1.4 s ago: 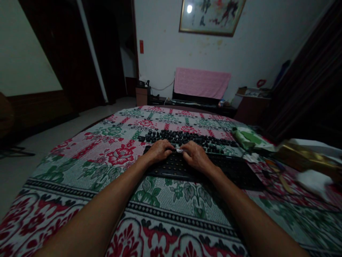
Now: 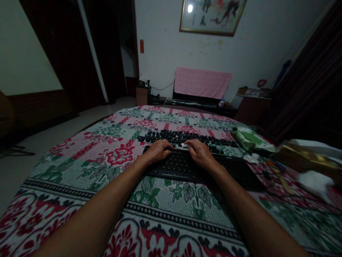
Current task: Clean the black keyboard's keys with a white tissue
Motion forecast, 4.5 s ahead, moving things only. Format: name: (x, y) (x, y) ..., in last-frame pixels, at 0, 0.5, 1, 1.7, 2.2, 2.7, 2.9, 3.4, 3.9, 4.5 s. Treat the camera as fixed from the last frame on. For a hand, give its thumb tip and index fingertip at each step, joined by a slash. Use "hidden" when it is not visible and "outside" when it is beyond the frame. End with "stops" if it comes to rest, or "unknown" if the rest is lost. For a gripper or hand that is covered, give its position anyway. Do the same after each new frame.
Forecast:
small white tissue: (184, 146) (177, 147) hidden hidden (177, 148) (176, 148) (184, 148) (189, 149) (188, 150) (178, 153)
right hand: (190, 146)/(184, 144) (180, 149)/(175, 148) (177, 150)/(174, 151) (176, 153)/(172, 149) (179, 150)/(177, 151) (179, 150)/(177, 151) (185, 148)/(183, 148) (190, 149)/(188, 150) (189, 151)/(188, 152) (181, 155)/(178, 154)

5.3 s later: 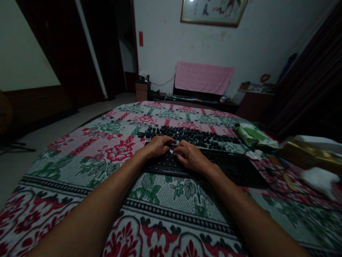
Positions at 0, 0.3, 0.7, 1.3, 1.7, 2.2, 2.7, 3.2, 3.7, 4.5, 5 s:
small white tissue: (172, 151) (178, 151) (179, 152) (179, 154) (178, 157) (179, 156) (177, 159) (179, 158) (179, 154) (178, 162) (180, 161)
left hand: (167, 147)/(175, 142) (167, 148)/(175, 142) (167, 147)/(174, 141) (167, 147)/(174, 141) (167, 147)/(174, 142) (167, 148)/(175, 142) (167, 148)/(175, 142) (167, 148)/(175, 142) (168, 148)/(174, 143) (162, 156)/(164, 150) (163, 155)/(166, 151)
right hand: (178, 155)/(174, 154) (182, 153)/(179, 153) (184, 154)/(181, 154) (183, 156)/(179, 156) (182, 158)/(178, 158) (182, 158)/(179, 157) (180, 160)/(174, 159) (183, 161)/(178, 159) (183, 157)/(179, 156) (182, 163)/(178, 163) (185, 163)/(180, 160)

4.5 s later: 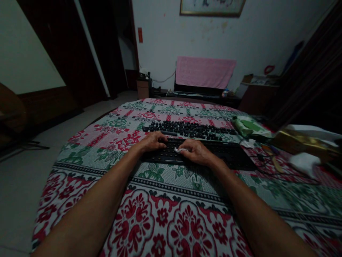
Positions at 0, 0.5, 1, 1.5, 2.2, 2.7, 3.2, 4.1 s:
left hand: (165, 146)/(167, 142) (166, 145)/(169, 143) (166, 142)/(169, 141) (167, 140)/(169, 140) stops

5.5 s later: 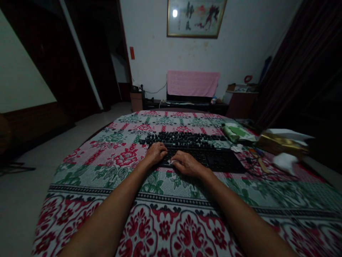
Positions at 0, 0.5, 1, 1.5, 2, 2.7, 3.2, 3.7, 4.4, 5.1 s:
small white tissue: (171, 162) (171, 162) (170, 162) (175, 162) (178, 163) (176, 159) (169, 163) (163, 161) (163, 162) (168, 150)
left hand: (166, 152)/(167, 152) (159, 152)/(162, 151) (157, 152)/(160, 152) (157, 152)/(160, 152) (157, 152)/(161, 152) (158, 152)/(161, 152) (158, 152)/(160, 151) (158, 152)/(160, 152) (156, 152)/(160, 152) (158, 150)/(163, 147)
right hand: (173, 163)/(170, 163) (173, 163)/(170, 163) (174, 163)/(170, 162) (179, 162)/(175, 162) (181, 163)/(178, 163) (178, 160)/(176, 161) (173, 163)/(170, 163) (167, 163)/(163, 162) (166, 164)/(164, 163) (171, 153)/(168, 152)

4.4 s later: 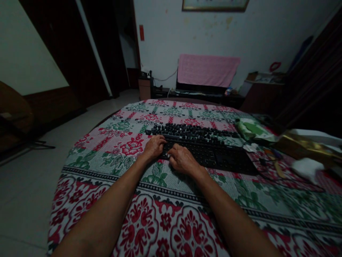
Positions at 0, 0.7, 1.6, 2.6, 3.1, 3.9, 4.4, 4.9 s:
small white tissue: (169, 155) (174, 144) (168, 143) (170, 152) (177, 153) (159, 149) (157, 148) (161, 152)
left hand: (162, 144)/(167, 144) (164, 143)/(170, 140) (167, 142)/(172, 143) (168, 153)/(171, 151) (173, 153)/(176, 151) (156, 150)/(159, 149) (156, 149)/(158, 148) (160, 153)/(162, 153)
right hand: (172, 157)/(170, 156) (178, 147)/(174, 145) (183, 145)/(179, 142) (184, 150)/(180, 147) stops

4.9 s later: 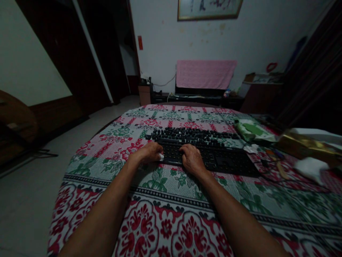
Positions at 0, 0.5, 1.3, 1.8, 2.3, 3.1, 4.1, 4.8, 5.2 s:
small white tissue: (161, 156) (167, 157) (152, 154) (155, 154) (166, 153) (167, 150) (158, 147) (163, 152) (164, 149)
left hand: (160, 158)/(162, 157) (163, 158)/(166, 157) (150, 157)/(152, 156) (152, 157)/(154, 156) (163, 151)/(165, 149) (165, 148)/(168, 148) (155, 147)/(159, 146) (159, 151)/(163, 150) (161, 148)/(164, 146)

